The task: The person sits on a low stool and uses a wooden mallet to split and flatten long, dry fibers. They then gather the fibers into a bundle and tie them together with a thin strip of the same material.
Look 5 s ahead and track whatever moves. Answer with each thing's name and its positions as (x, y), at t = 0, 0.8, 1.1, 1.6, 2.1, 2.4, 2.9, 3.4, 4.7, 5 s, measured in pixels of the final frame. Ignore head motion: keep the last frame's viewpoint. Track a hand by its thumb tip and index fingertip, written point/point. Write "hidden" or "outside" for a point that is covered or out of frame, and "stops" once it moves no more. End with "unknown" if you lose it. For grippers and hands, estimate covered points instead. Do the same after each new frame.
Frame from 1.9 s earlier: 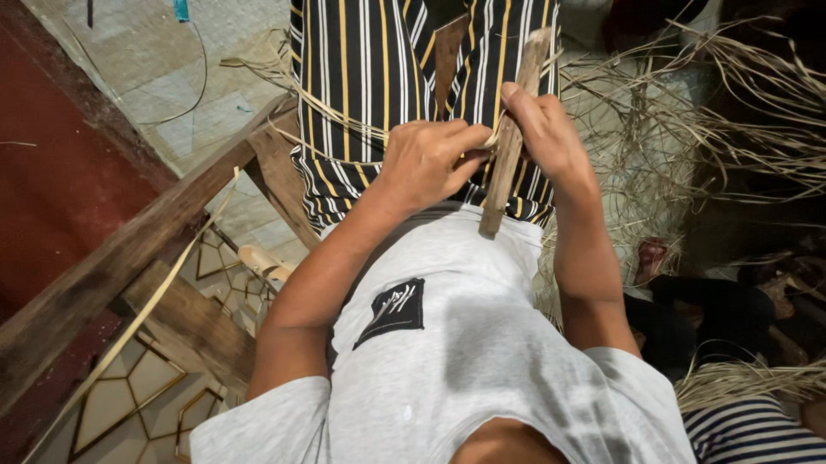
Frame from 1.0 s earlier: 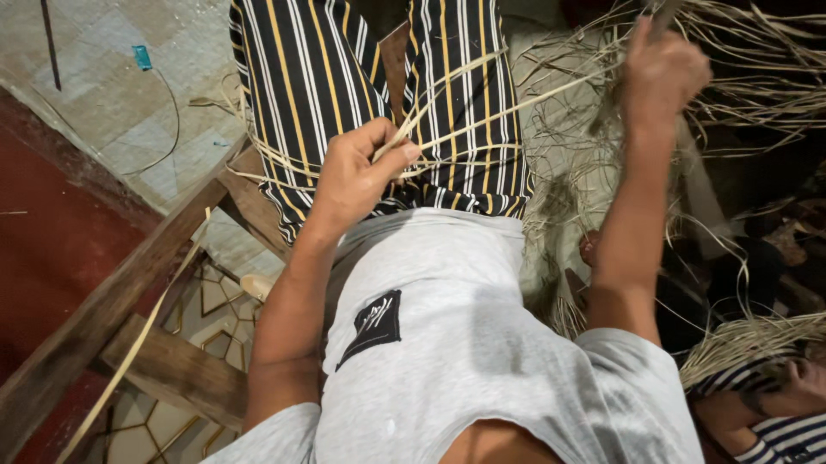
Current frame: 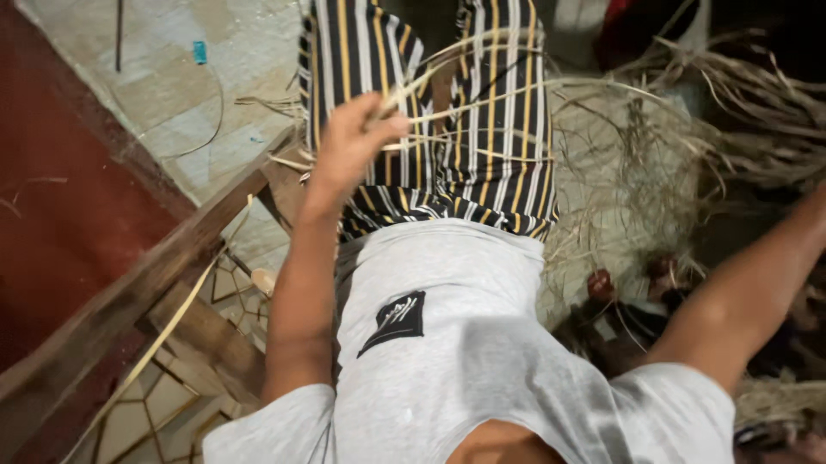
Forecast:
flat wooden stick: hidden (469, 144) (472, 139) (543, 112) (705, 98) (722, 125) (473, 178) (540, 152) (496, 166) (552, 138)
small bunch of dry fiber strips: (426, 90) (403, 152) (425, 149) (469, 144) (472, 152) (446, 107) (477, 130) (485, 137) (485, 139) (495, 162)
left hand: (418, 132)/(407, 128) (435, 149)/(431, 152) (444, 158)/(432, 155) (464, 179)/(435, 192) (463, 190)/(458, 200) (426, 147)/(413, 162) (454, 173)/(452, 177) (460, 176)/(454, 184) (477, 175)/(461, 188) (481, 202)/(460, 212)
right hand: (781, 85)/(772, 94) (453, 121)/(452, 150) (444, 120)/(460, 134) (525, 95)/(520, 131) (715, 75)/(694, 112) (722, 104)/(694, 120) (479, 179)/(478, 168) (547, 143)/(542, 147) (475, 148)/(492, 176) (528, 126)/(544, 154)

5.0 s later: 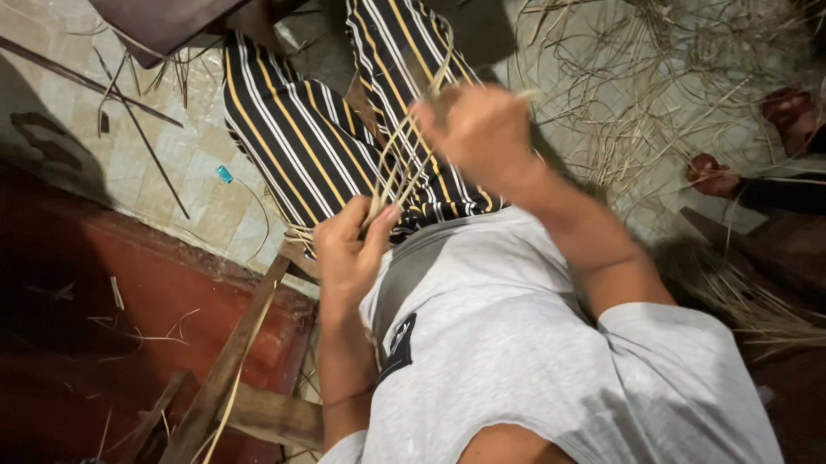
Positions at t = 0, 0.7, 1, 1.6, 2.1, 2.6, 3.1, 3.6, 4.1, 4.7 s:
flat wooden stick: (452, 106) (616, 55) (672, 37) (686, 55) (721, 100) (360, 152) (456, 81) (523, 0) (405, 132) (421, 83)
small bunch of dry fiber strips: (400, 165) (363, 172) (28, 294) (322, 133) (327, 163) (273, 175) (207, 156) outside (305, 194) (273, 218)
left hand: (399, 212)/(386, 230) (286, 266)/(280, 258) (70, 327)/(60, 331) (362, 244)/(335, 215) (199, 216)/(202, 204) (130, 214)/(154, 230) outside/(36, 291) outside (407, 174)/(389, 172) (335, 174)/(337, 158)

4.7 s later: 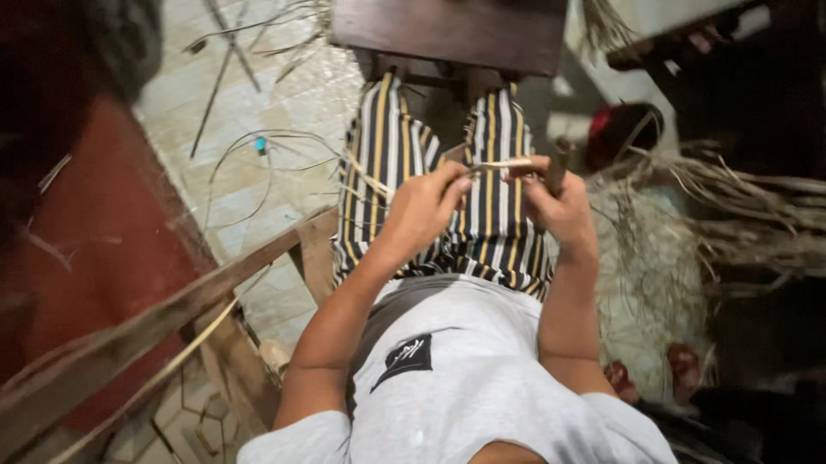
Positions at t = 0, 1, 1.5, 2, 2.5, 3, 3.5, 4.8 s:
flat wooden stick: (555, 174) (543, 180) (652, 166) (549, 196) (564, 170) (583, 146) (545, 177) outside
small bunch of dry fiber strips: (387, 191) (413, 199) (410, 210) (398, 218) (412, 206) (410, 216) (405, 217) (307, 130)
left hand: (472, 188)/(473, 181) (518, 206)/(513, 213) (513, 208)/(505, 224) (512, 204)/(507, 206) (527, 207)/(518, 214) (526, 206)/(519, 218) (511, 215)/(505, 219) (350, 156)/(366, 135)
right hand: (518, 183)/(515, 172) (516, 177)/(530, 192) (642, 149)/(607, 178) (520, 186)/(526, 204) (535, 165)/(544, 190) (585, 131)/(581, 162) (513, 173)/(523, 193) (488, 22)/(487, 32)

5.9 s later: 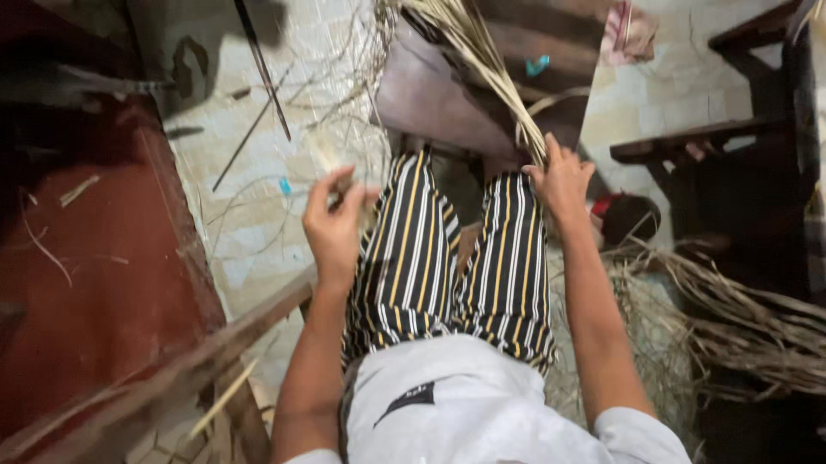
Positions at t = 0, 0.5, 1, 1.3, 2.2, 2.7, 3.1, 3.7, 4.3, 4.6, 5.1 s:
small bunch of dry fiber strips: (329, 161) (442, 199) (420, 216) (418, 220) (415, 238) (417, 230) (404, 240) (432, 226) (417, 229) (443, 222) (406, 232)
left hand: (366, 192)/(351, 173) (470, 257)/(460, 247) (452, 272)/(450, 267) (448, 272)/(444, 271) (448, 280)/(444, 280) (446, 278)/(442, 281) (439, 275)/(433, 279) (433, 279)/(433, 278) (437, 276)/(436, 275) (433, 274)/(432, 273) (450, 278)/(438, 268)
right hand: (527, 169)/(550, 139) (467, 269)/(467, 260) (457, 266)/(459, 260) (455, 265)/(457, 262) (467, 262)/(463, 257) (459, 256)/(457, 260) (513, 254)/(505, 256) (481, 278)/(478, 275) (447, 269)/(449, 268) (488, 280)/(489, 271) (445, 265)/(445, 272)

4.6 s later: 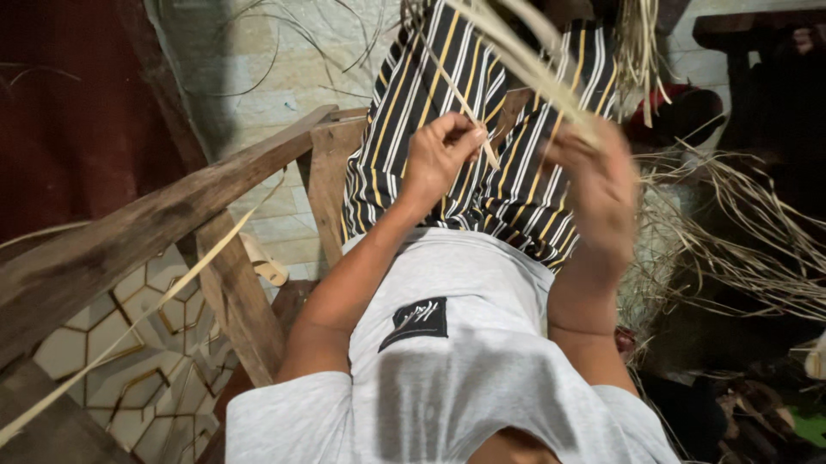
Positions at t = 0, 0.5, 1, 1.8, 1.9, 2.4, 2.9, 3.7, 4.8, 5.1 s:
small bunch of dry fiber strips: (516, 58) (457, 68) (454, 67) (473, 37) (497, 19) (522, 42) (498, 39) (480, 23) outside outside
left hand: (481, 135)/(478, 134) (504, 142)/(489, 128) (496, 63)/(515, 63) (496, 59)/(524, 103) (517, 59)/(538, 106) (538, 63)/(547, 111) (520, 38)/(524, 93) (517, 29)/(528, 86) outside outside
right hand: (565, 149)/(569, 137) (500, 124)/(498, 133) (547, 119)/(524, 121) (540, 143)/(538, 116) (540, 143)/(541, 121) (551, 136)/(551, 130) (557, 135)/(548, 119) (546, 125)/(546, 108) (649, 94)/(638, 102) (619, 25)/(602, 33)

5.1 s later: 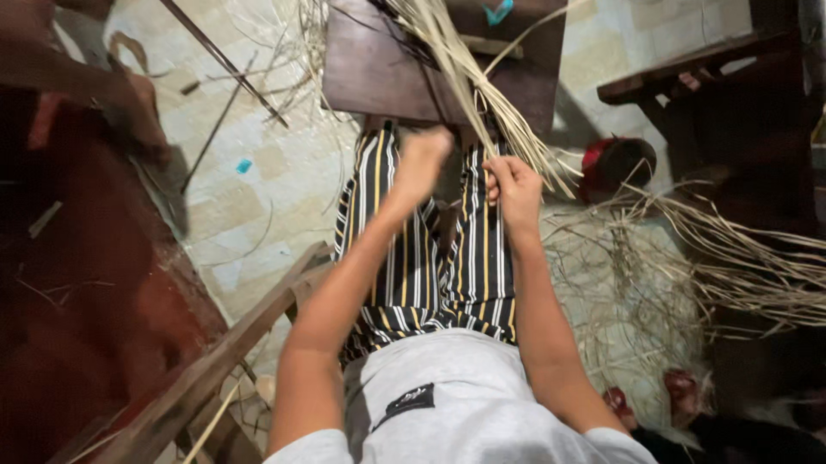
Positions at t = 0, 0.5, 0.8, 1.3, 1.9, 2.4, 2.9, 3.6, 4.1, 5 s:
small bunch of dry fiber strips: (454, 71) (435, 93) (443, 86) (381, 106) (375, 203) (413, 206) (413, 201) (403, 202) (385, 210) (413, 214)
large tied bundle of dry fibers: (462, 62) (462, 62) (462, 62) (458, 52) (441, 207) (438, 209) (437, 209) (439, 204) (451, 201) (428, 214)
left hand: (444, 132)/(450, 129) (490, 133)/(489, 129) (500, 134)/(498, 130) (453, 142)/(451, 139) (419, 214)/(418, 207) (464, 227)/(461, 222) (466, 224)/(466, 220) (453, 220)/(451, 215) (438, 222)/(439, 216) (468, 233)/(467, 227)
right hand: (494, 160)/(486, 166) (528, 148)/(513, 137) (562, 142)/(538, 115) (505, 134)/(518, 117) (504, 276)/(511, 251) (494, 239)/(493, 233) (488, 246)/(486, 236) (482, 240)/(490, 220) (502, 240)/(497, 244) (484, 251)/(484, 243)

